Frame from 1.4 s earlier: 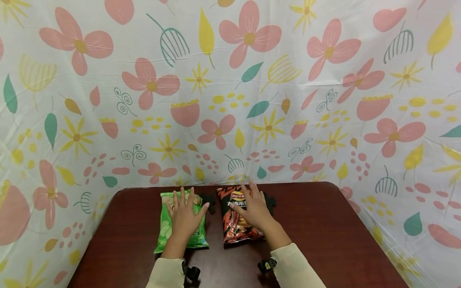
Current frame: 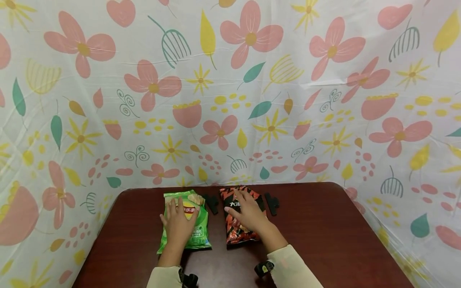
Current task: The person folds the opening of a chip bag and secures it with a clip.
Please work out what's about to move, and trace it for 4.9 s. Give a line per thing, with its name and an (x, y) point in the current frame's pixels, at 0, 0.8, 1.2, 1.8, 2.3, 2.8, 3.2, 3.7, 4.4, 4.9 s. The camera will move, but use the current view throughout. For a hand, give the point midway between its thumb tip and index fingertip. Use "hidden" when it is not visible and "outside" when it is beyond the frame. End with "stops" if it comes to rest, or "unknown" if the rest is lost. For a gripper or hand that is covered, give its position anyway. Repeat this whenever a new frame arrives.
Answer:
left hand: (196, 203) (190, 207) (190, 209) (186, 212) (185, 214) (184, 213) (184, 211) (182, 209) (181, 208) (180, 206)
right hand: (237, 199) (226, 206) (221, 209) (214, 218) (210, 223) (209, 225) (208, 225) (211, 222) (216, 215) (218, 211)

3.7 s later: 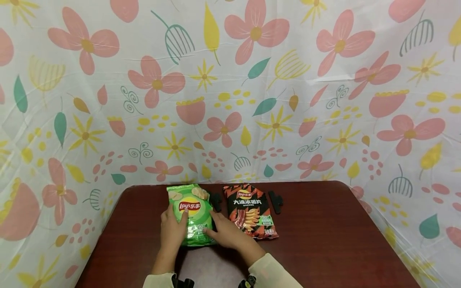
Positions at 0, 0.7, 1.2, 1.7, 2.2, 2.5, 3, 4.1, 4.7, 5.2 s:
left hand: (186, 206) (184, 206) (183, 203) (184, 203) (184, 203) (185, 203) (185, 202) (182, 199) (191, 192) (199, 190)
right hand: (214, 220) (219, 213) (221, 209) (222, 208) (224, 202) (228, 200) (227, 200) (221, 207) (220, 209) (216, 214)

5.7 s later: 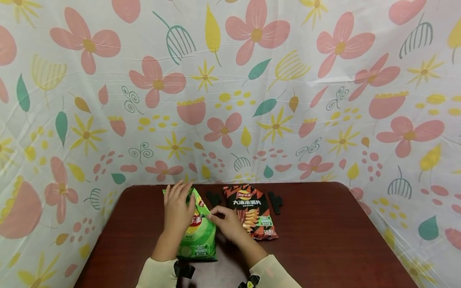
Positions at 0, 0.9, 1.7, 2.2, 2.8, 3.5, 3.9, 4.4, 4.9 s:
right hand: (214, 216) (214, 217) (216, 209) (221, 206) (221, 203) stops

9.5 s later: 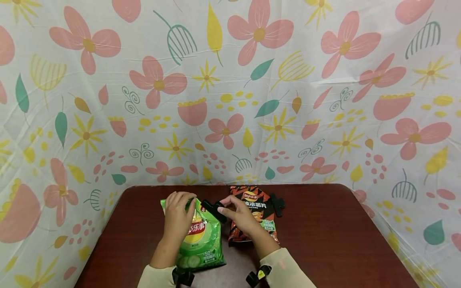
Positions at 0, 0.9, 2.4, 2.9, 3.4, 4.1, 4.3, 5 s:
left hand: (204, 198) (205, 199) (208, 200) (208, 200) (203, 194) (187, 191) (184, 192) (180, 198)

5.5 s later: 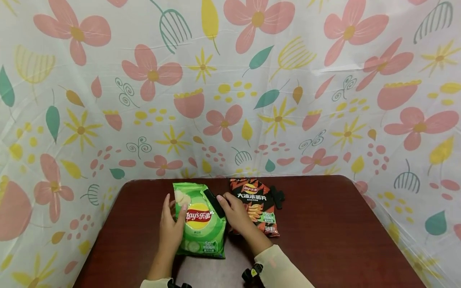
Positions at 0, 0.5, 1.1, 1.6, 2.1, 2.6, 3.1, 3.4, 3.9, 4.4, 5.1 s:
green Lay's chip bag: (200, 220) (201, 217) (201, 216) (197, 215) (191, 209) (189, 206) (192, 206) stops
black bag clip: (215, 202) (217, 201) (217, 200) (213, 196) (206, 190) (202, 186) (205, 188) (205, 189) stops
left hand: (184, 199) (192, 205) (194, 208) (191, 209) (184, 205) (180, 201) (181, 202) (180, 203) (183, 204) (185, 204) (189, 202)
right hand: (228, 202) (229, 200) (229, 199) (224, 199) (217, 209) (217, 210) (217, 211) (216, 211) (216, 212) (216, 214) (219, 207)

